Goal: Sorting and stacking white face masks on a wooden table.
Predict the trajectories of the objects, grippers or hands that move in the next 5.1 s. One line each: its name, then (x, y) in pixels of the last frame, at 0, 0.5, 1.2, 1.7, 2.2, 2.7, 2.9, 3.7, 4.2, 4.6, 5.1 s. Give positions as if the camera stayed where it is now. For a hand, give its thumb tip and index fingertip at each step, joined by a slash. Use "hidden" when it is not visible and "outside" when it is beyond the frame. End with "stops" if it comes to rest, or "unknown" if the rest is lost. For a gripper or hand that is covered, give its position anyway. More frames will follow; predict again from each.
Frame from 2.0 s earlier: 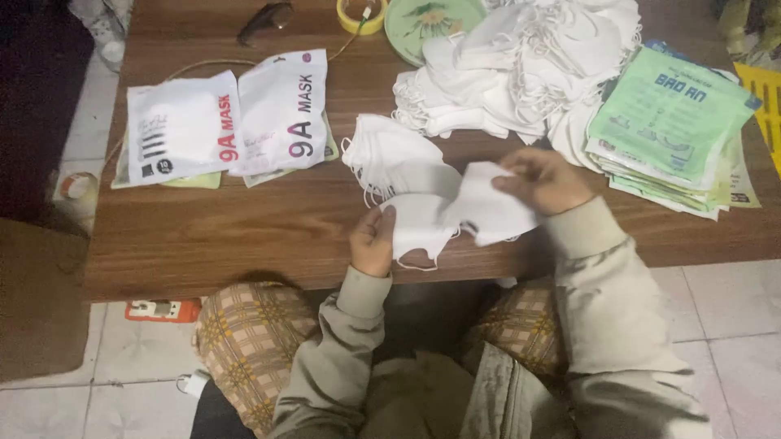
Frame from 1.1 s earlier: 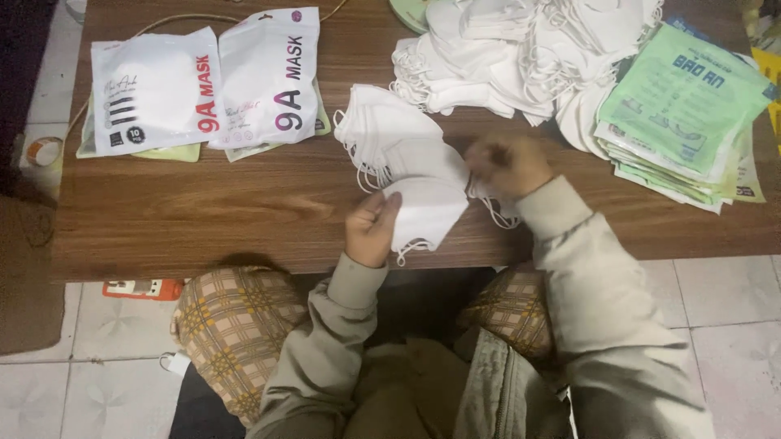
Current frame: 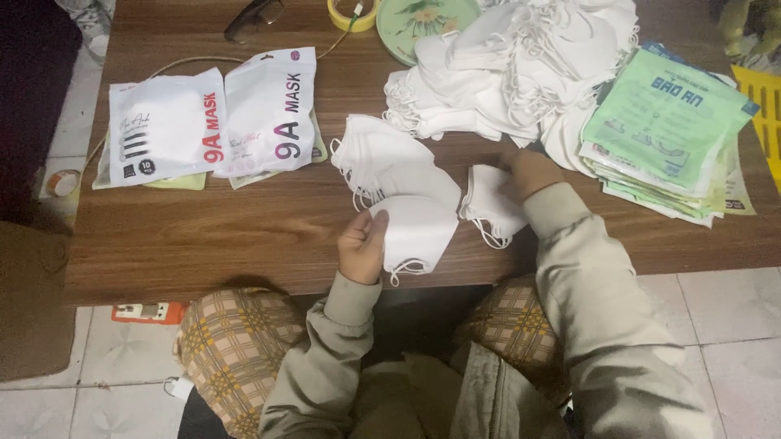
white face mask: (494, 199) (484, 190) (431, 240) hidden hidden hidden hidden hidden hidden hidden hidden
white face mask: hidden hidden (494, 184) (489, 192) (487, 192) (487, 193) (486, 193) (483, 168) (426, 232) (419, 234) hidden
left hand: (385, 213)/(388, 206) (383, 213)/(388, 206) (400, 218)/(403, 209) (379, 211)/(381, 201) (378, 211)/(379, 202) (383, 215)/(384, 206) (380, 214)/(381, 206) (372, 212)/(374, 203) (387, 214)/(389, 206) (391, 214)/(391, 204) (383, 214)/(384, 207)
right hand: (504, 185)/(503, 167) (482, 170)/(486, 161) (424, 220)/(425, 215) (488, 176)/(492, 165) (489, 194)/(503, 171) (488, 194)/(496, 174) (488, 190)/(496, 173) (490, 154)/(499, 143) (428, 211)/(431, 207) (418, 215)/(420, 209) (482, 185)/(498, 163)

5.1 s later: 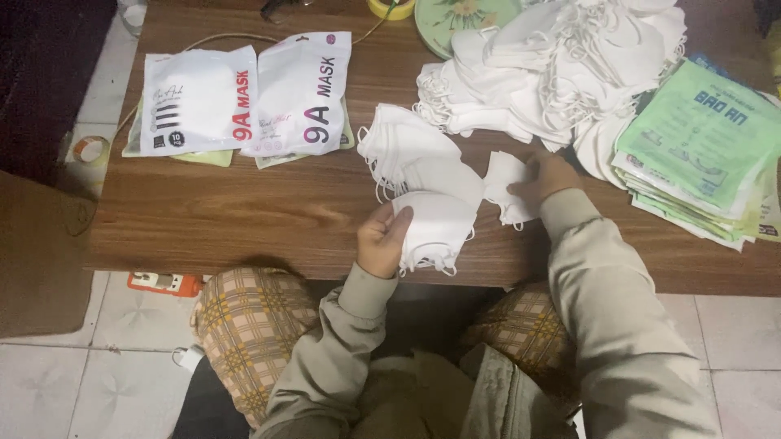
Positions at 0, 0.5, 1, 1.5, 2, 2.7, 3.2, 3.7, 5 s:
stack of white face masks: (434, 229) (432, 231) (430, 230) (424, 226) (435, 224) (434, 226) (433, 227) (429, 225) (421, 220)
white face mask: (510, 187) (510, 186) (517, 178) (490, 207) (442, 222) hidden hidden hidden hidden
white face mask: hidden hidden hidden hidden (527, 175) (527, 175) (517, 180) (512, 160) (425, 217)
left hand: (409, 209)/(410, 201) (408, 209)/(408, 201) (406, 208)/(406, 199) (406, 204)/(406, 197) (400, 203)/(403, 196) (411, 207)/(409, 197) (404, 205)/(402, 195) (403, 206)/(400, 194) (385, 202)/(349, 168)
right hand: (509, 187)/(528, 167) (517, 186)/(533, 164) (527, 174)/(536, 162) (489, 184)/(489, 158) (452, 203)/(450, 188) (449, 197)/(446, 192) (526, 185)/(543, 169) (518, 167)/(530, 152) (457, 183)/(467, 164)

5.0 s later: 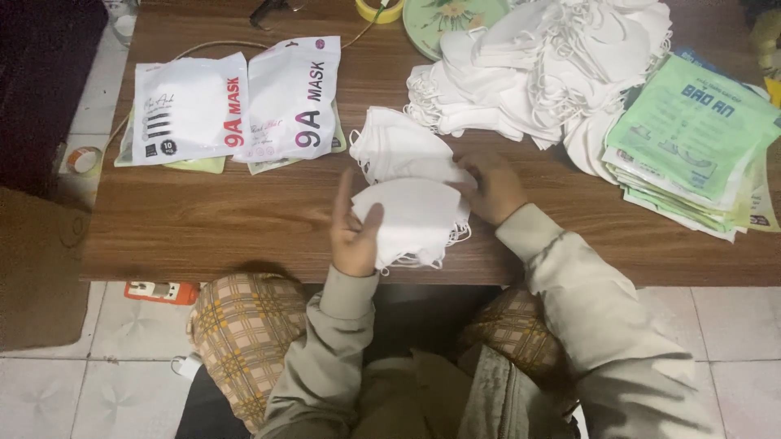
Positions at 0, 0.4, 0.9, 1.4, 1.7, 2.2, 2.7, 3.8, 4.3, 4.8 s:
stack of white face masks: (412, 221) (407, 220) (416, 222) (414, 226) (422, 225) (429, 225) (388, 220) (417, 220) (461, 219) hidden
white face mask: hidden hidden hidden (439, 176) (482, 166) (433, 223) hidden hidden hidden hidden
small bunch of white face masks: hidden hidden hidden hidden hidden hidden hidden hidden (573, 130) (529, 179)
left hand: (376, 204)/(339, 171) (371, 205)/(375, 193) (393, 214)/(389, 200) (397, 218)/(394, 205) (405, 215)/(403, 203) (409, 203)/(414, 207) (353, 195)/(368, 197) (387, 195)/(397, 192) (450, 200)/(446, 199) (496, 163)/(488, 145)
right hand: (448, 183)/(458, 163) (451, 194)/(459, 177) (451, 189)/(449, 167) (456, 175)/(463, 162) (494, 166)/(498, 153) (436, 216)/(433, 202) (439, 184)/(447, 152) (441, 178)/(441, 168) (591, 113)/(596, 108) (521, 157)/(527, 151)

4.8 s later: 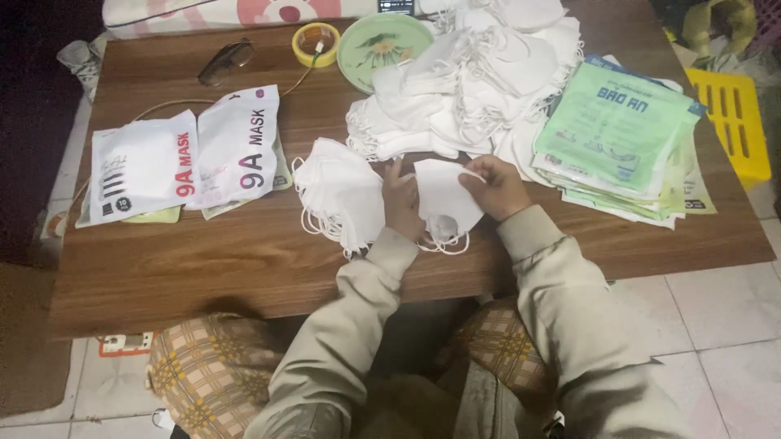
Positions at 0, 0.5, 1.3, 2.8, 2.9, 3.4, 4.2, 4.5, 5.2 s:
small bunch of white face masks: (447, 199) hidden hidden (354, 199) stops
stack of white face masks: hidden (406, 217) (372, 229) (311, 211) (313, 212) (311, 217) (349, 228) (351, 231) (290, 212)
white face mask: hidden hidden hidden hidden (379, 224) (383, 212) (357, 226) (358, 230) hidden
left hand: (434, 185)/(425, 169) (377, 196)/(377, 191) (331, 208)/(343, 195) (270, 209)/(277, 195) (274, 210)/(278, 196) (279, 212)/(273, 209) (312, 212)/(316, 197) (319, 215)/(319, 199) (258, 217)/(254, 202)
right hand: (458, 176)/(463, 170) (417, 191)/(420, 183) (382, 207)/(383, 201) (365, 220)/(369, 185) (368, 225)/(368, 186) (398, 200)/(405, 185) (369, 206)/(369, 200) (368, 210)/(368, 206) (370, 216)/(376, 188)

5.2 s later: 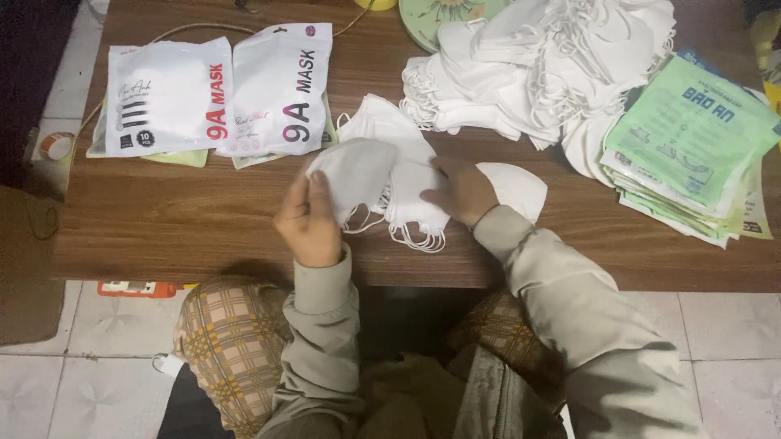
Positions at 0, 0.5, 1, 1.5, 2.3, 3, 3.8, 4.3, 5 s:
stack of white face masks: (354, 177) (356, 178) (362, 178) (418, 211) (415, 211) (355, 180) (357, 179) (414, 212) (404, 210)
white face mask: (417, 198) (416, 201) (439, 189) (426, 209) (419, 210) hidden hidden hidden hidden
white face mask: hidden hidden hidden hidden hidden (421, 201) (442, 183) (422, 211) (409, 209)
left hand: (318, 178)/(316, 160) (325, 176)/(320, 159) (339, 183)/(332, 167) (387, 191)/(388, 175) (393, 193)/(394, 177) (326, 177)/(318, 164) (324, 184)/(315, 167) (383, 191)/(383, 174) (380, 188)/(379, 172)
right hand: (422, 189)/(430, 159) (430, 191)/(434, 174) (460, 160)/(461, 149) (443, 184)/(444, 180) (423, 192)/(431, 163) (430, 196)/(439, 166) (462, 154)/(466, 144) (435, 180)/(434, 173) (421, 187)/(421, 187)

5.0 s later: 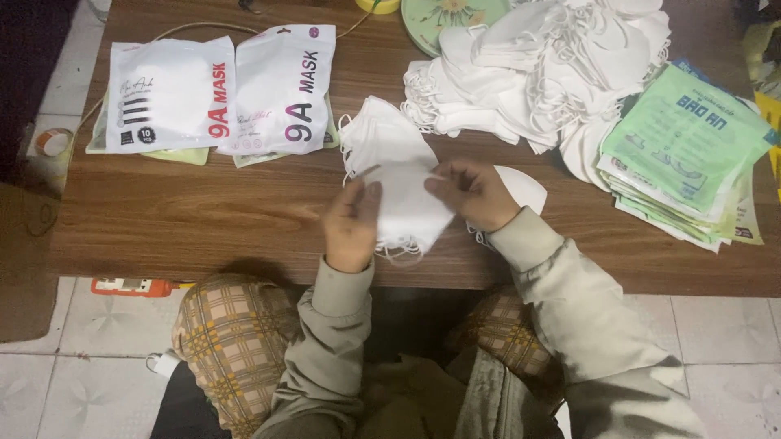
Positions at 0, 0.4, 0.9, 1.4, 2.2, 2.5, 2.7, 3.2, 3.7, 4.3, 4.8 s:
stack of white face masks: (406, 209) (350, 191) (354, 193) (373, 193) (413, 206) (414, 208) (405, 202) (382, 185) (403, 203) stops
white face mask: hidden (423, 199) (440, 164) (463, 167) (420, 205) (419, 206) (410, 200) (422, 178) (410, 201) stops
left hand: (383, 186)/(383, 170) (297, 179)/(297, 167) (300, 183)/(298, 169) (343, 177)/(341, 165) (381, 185)/(382, 171) (378, 185)/(382, 174) (372, 183)/(373, 168) (344, 182)/(342, 165) (359, 183)/(364, 169) (360, 184)/(366, 170) (392, 188)/(354, 152)
right hand: (424, 186)/(423, 186) (426, 199)/(436, 169) (456, 156)/(461, 146) (483, 147)/(492, 127) (431, 180)/(432, 166) (429, 180)/(430, 167) (429, 192)/(430, 174) (461, 170)/(462, 159) (441, 185)/(444, 184) (435, 178)/(440, 180) (432, 181)/(437, 180)

